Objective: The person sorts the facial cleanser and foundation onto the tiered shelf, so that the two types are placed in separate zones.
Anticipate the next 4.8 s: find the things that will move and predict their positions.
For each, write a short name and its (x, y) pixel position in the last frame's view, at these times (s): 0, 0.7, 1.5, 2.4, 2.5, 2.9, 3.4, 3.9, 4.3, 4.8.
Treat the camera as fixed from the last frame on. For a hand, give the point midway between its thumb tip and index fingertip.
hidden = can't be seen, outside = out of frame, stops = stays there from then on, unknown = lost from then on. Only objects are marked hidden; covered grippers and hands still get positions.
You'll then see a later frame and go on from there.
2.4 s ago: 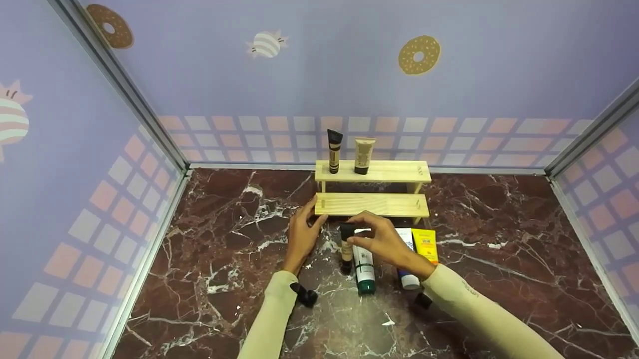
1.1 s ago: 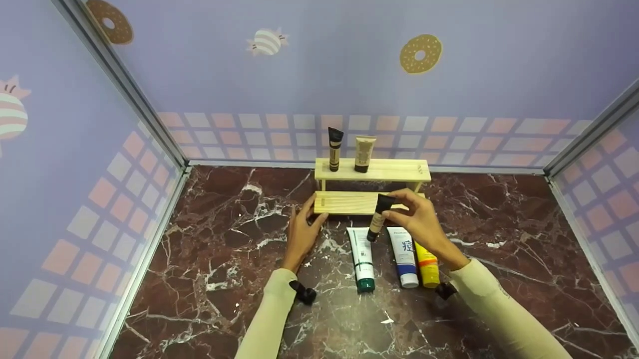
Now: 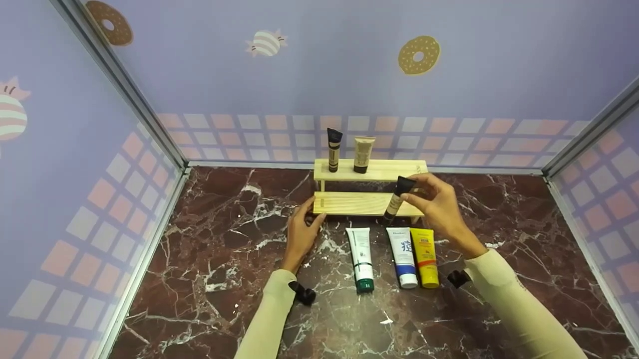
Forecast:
black and beige foundation tube: (397, 198) (404, 181) (401, 158) (394, 154) stops
right hand: (400, 185) (408, 168) (405, 145) (394, 140) (394, 140) (395, 140) (394, 141) (400, 147) (411, 160) (422, 172)

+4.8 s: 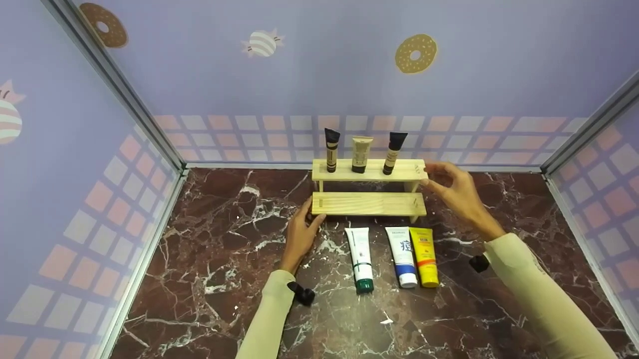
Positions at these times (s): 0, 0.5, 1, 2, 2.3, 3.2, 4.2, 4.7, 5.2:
right hand: (420, 171) (429, 184) (428, 202) (425, 219) (423, 226) (422, 230) (421, 232) (425, 234) (430, 233)

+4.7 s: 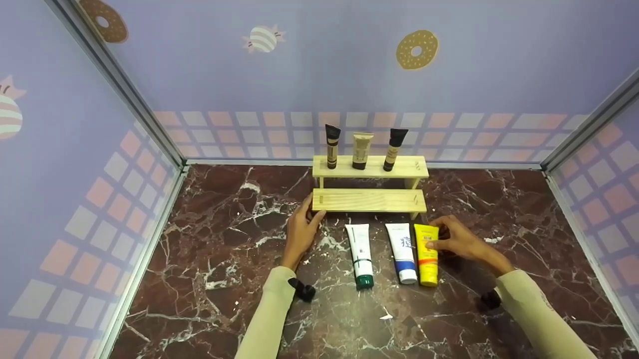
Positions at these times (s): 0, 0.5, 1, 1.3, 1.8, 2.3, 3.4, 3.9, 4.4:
yellow cleanser tube: (427, 254) (432, 253) (433, 249) (434, 240) (435, 231) (435, 226) (439, 204) (435, 193) (424, 190)
right hand: (425, 231) (430, 230) (432, 226) (433, 218) (436, 209) (435, 208) (440, 188) (435, 178) (424, 175)

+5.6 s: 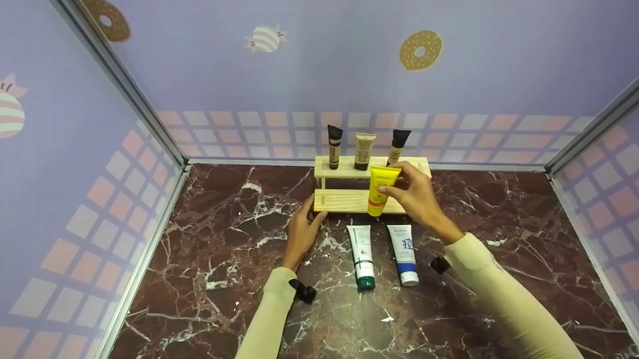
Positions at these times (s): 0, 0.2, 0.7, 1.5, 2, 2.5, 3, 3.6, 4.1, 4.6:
yellow cleanser tube: (380, 190) (374, 190) (355, 191) (340, 188) stops
right hand: (378, 177) (371, 176) (352, 178) (336, 175) (332, 173) (334, 172) (358, 187) (381, 204) (397, 219) (404, 232)

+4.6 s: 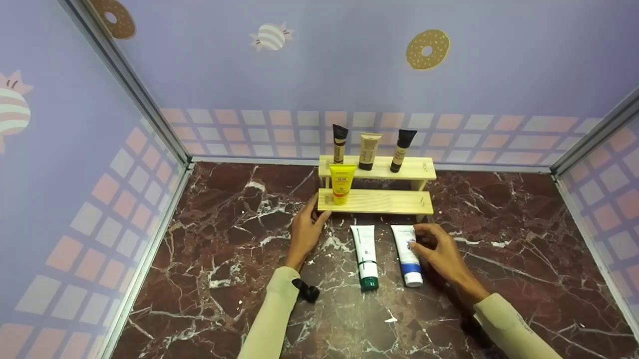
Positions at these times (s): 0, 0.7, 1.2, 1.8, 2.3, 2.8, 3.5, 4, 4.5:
white cleanser tube with blue band: (408, 256) (407, 255) (403, 257) (409, 252) (411, 239) (409, 221) (397, 196) (388, 186) (378, 182)
right hand: (408, 232) (405, 232) (399, 236) (407, 233) (410, 222) (409, 206) (395, 184) (387, 176) (378, 174)

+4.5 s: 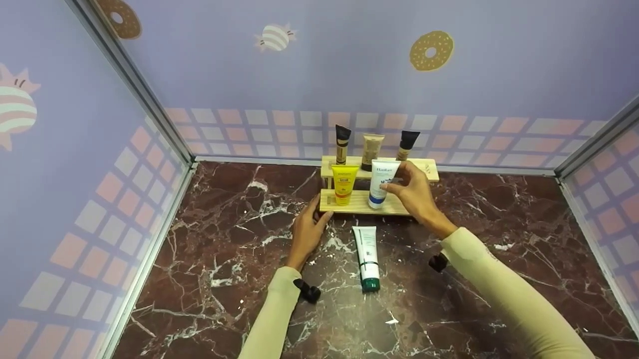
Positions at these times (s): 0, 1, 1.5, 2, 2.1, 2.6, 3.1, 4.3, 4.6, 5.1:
right hand: (381, 175) (376, 177) (378, 179) (388, 199) (389, 202) (389, 217) (383, 229) (368, 238) (363, 237) (360, 236)

